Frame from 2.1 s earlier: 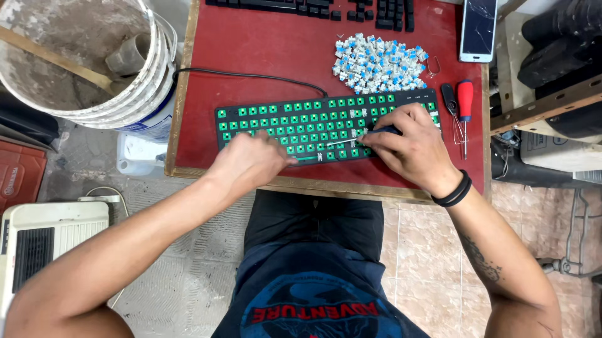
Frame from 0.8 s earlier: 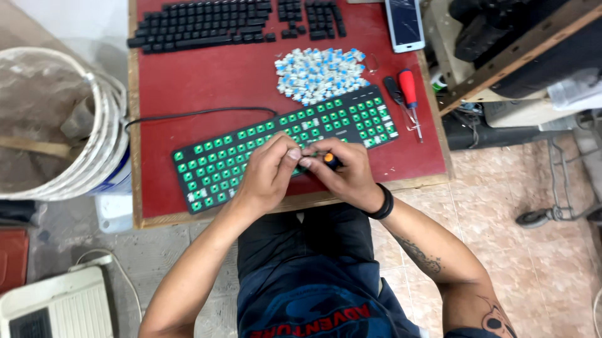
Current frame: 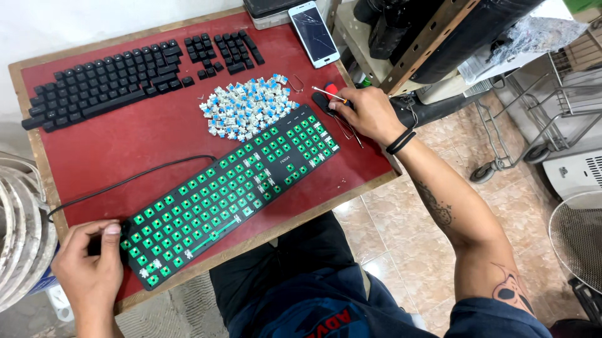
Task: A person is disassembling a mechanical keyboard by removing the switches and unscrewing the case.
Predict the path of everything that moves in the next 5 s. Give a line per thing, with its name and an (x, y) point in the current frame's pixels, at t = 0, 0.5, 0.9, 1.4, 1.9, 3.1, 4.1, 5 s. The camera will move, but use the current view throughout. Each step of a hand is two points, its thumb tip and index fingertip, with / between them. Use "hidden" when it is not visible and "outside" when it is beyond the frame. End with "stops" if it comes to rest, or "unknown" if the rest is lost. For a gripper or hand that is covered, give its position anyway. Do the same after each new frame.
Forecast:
dark blue and orange screwdriver: (346, 101) (361, 98) (345, 137) (352, 133) (338, 116) (326, 124) (323, 125) (317, 112)
keyboard base with green switch sockets: (224, 197) (223, 199) (217, 198) (205, 192) (199, 195) (194, 204) (194, 204) (199, 211)
left hand: (112, 224)/(111, 225) (160, 259)/(136, 221) (158, 281)/(128, 221) (216, 228)/(202, 177) (285, 182)/(283, 146) (288, 192)/(294, 151) (288, 193)/(295, 151) (292, 197)/(295, 156)
right hand: (332, 104)/(340, 104) (346, 97)/(345, 99) (329, 139)/(323, 140) (354, 142)/(336, 123) (339, 124)/(328, 114) (324, 127)/(322, 126) (324, 129)/(325, 129) (322, 112)/(328, 111)

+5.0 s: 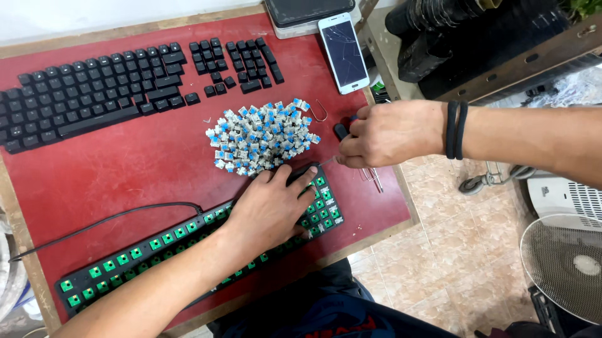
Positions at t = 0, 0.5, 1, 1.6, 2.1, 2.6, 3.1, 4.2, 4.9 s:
dark blue and orange screwdriver: (346, 152) (347, 150) hidden hidden (304, 131) (321, 132) (330, 149) (322, 144) (354, 137)
left hand: (305, 235)/(312, 191) (305, 235)/(312, 190) (305, 236)/(313, 193) (287, 180)/(277, 179) (298, 114)/(339, 111) (317, 130)/(342, 137) (319, 130)/(340, 138) (314, 143)/(306, 134) (357, 147)/(332, 141)
right hand: (352, 154)/(358, 153) (341, 154)/(348, 154) (326, 145)/(340, 148) (294, 136)/(290, 145) (300, 152)/(313, 155) (313, 161)/(310, 157) (356, 135)/(353, 124) (319, 156)/(319, 157) (328, 153)/(330, 150)

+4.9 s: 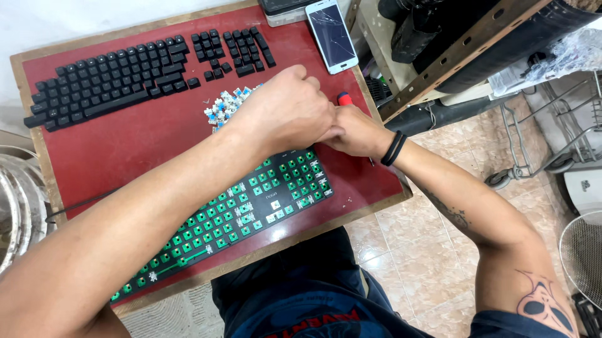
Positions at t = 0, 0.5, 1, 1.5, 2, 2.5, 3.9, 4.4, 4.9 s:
dark blue and orange screwdriver: (332, 110) (354, 103) (361, 121) (356, 132) (356, 128) (345, 140) (332, 152) (332, 122) (324, 119)
keyboard base with green switch sockets: (212, 219) (212, 219) (209, 217) (207, 216) (205, 216) (204, 217) (204, 218) (201, 216) (200, 213)
left hand: (336, 120)/(313, 116) (355, 112)/(336, 106) (302, 157)/(298, 152) (296, 161)/(298, 149) (295, 157)/(300, 146) (294, 159)/(299, 147) (300, 162)/(299, 148) (302, 159)/(299, 147) (297, 156)/(296, 151)
right hand: (321, 136)/(323, 133) (332, 127)/(340, 134) (351, 131)/(335, 129) (346, 123)/(355, 121) (357, 129)/(363, 134) (344, 145)/(348, 141) (341, 160)/(353, 161) (340, 115)/(341, 112) (329, 122)/(335, 113)

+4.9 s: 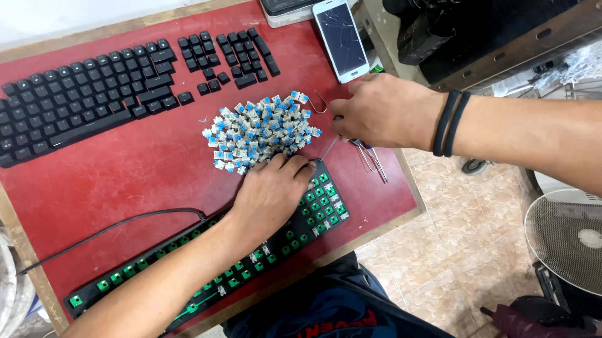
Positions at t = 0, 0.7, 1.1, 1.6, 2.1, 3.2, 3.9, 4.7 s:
dark blue and orange screwdriver: (339, 132) (325, 145) (316, 153) (323, 149) (326, 143) (332, 159) (326, 160) (319, 162)
left hand: (312, 175)/(309, 168) (301, 182)/(292, 180) (304, 155)/(275, 132) (313, 131)/(315, 130) (316, 135)/(322, 124) (324, 161)/(342, 151) (321, 171)/(348, 154) (314, 165)/(318, 144)
right hand: (344, 137)/(350, 126) (293, 159)/(305, 156) (321, 136)/(293, 130) (321, 146)/(302, 134) (309, 154)/(314, 130) (324, 186)/(319, 169) (315, 178)/(316, 164) (316, 178)/(312, 163)

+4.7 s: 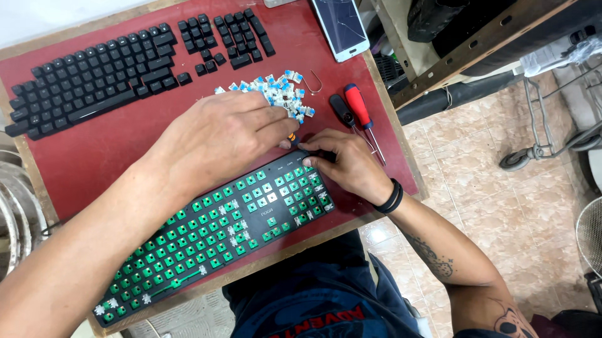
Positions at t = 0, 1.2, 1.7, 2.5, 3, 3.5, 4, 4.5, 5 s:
dark blue and orange screwdriver: (293, 142) (365, 134) (350, 160) (340, 168) (348, 167) (344, 167) (341, 165) (331, 142) (354, 157)
keyboard base with green switch sockets: (209, 233) (209, 233) (191, 233) stops
left hand: (288, 144)/(293, 124) (296, 190)/(293, 166) (290, 199)/(298, 168) (288, 195)/(299, 167) (289, 195)/(299, 166) (290, 197)/(301, 166) (284, 184)/(303, 163) (285, 191)/(305, 170) (281, 187)/(301, 166)
right hand: (303, 162)/(301, 147) (369, 147)/(351, 134) (350, 164)/(337, 160) (340, 176)/(330, 161) (348, 172)/(346, 171) (344, 174)/(334, 162) (380, 173)/(343, 160) (343, 134)/(328, 142) (349, 164)/(354, 160)

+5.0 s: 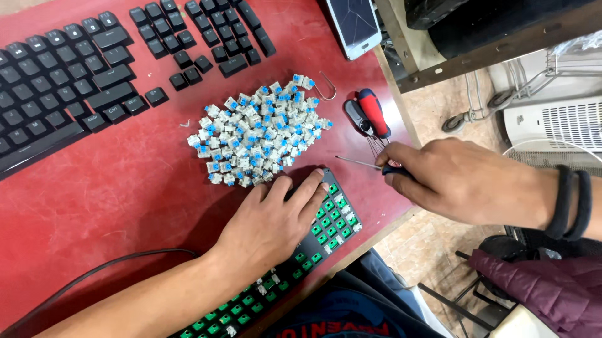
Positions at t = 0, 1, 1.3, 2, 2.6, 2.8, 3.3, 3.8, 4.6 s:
dark blue and orange screwdriver: (388, 170) (367, 193) (365, 196) (364, 195) (368, 191) (366, 192) (364, 193) (362, 194) (365, 149)
right hand: (388, 180)/(385, 171) (364, 201)/(379, 206) (362, 204)/(378, 211) (360, 205)/(367, 203) (362, 198)/(376, 208) (359, 198)/(378, 212) (356, 199)/(372, 213) (350, 199)/(376, 216) (386, 138)/(356, 148)

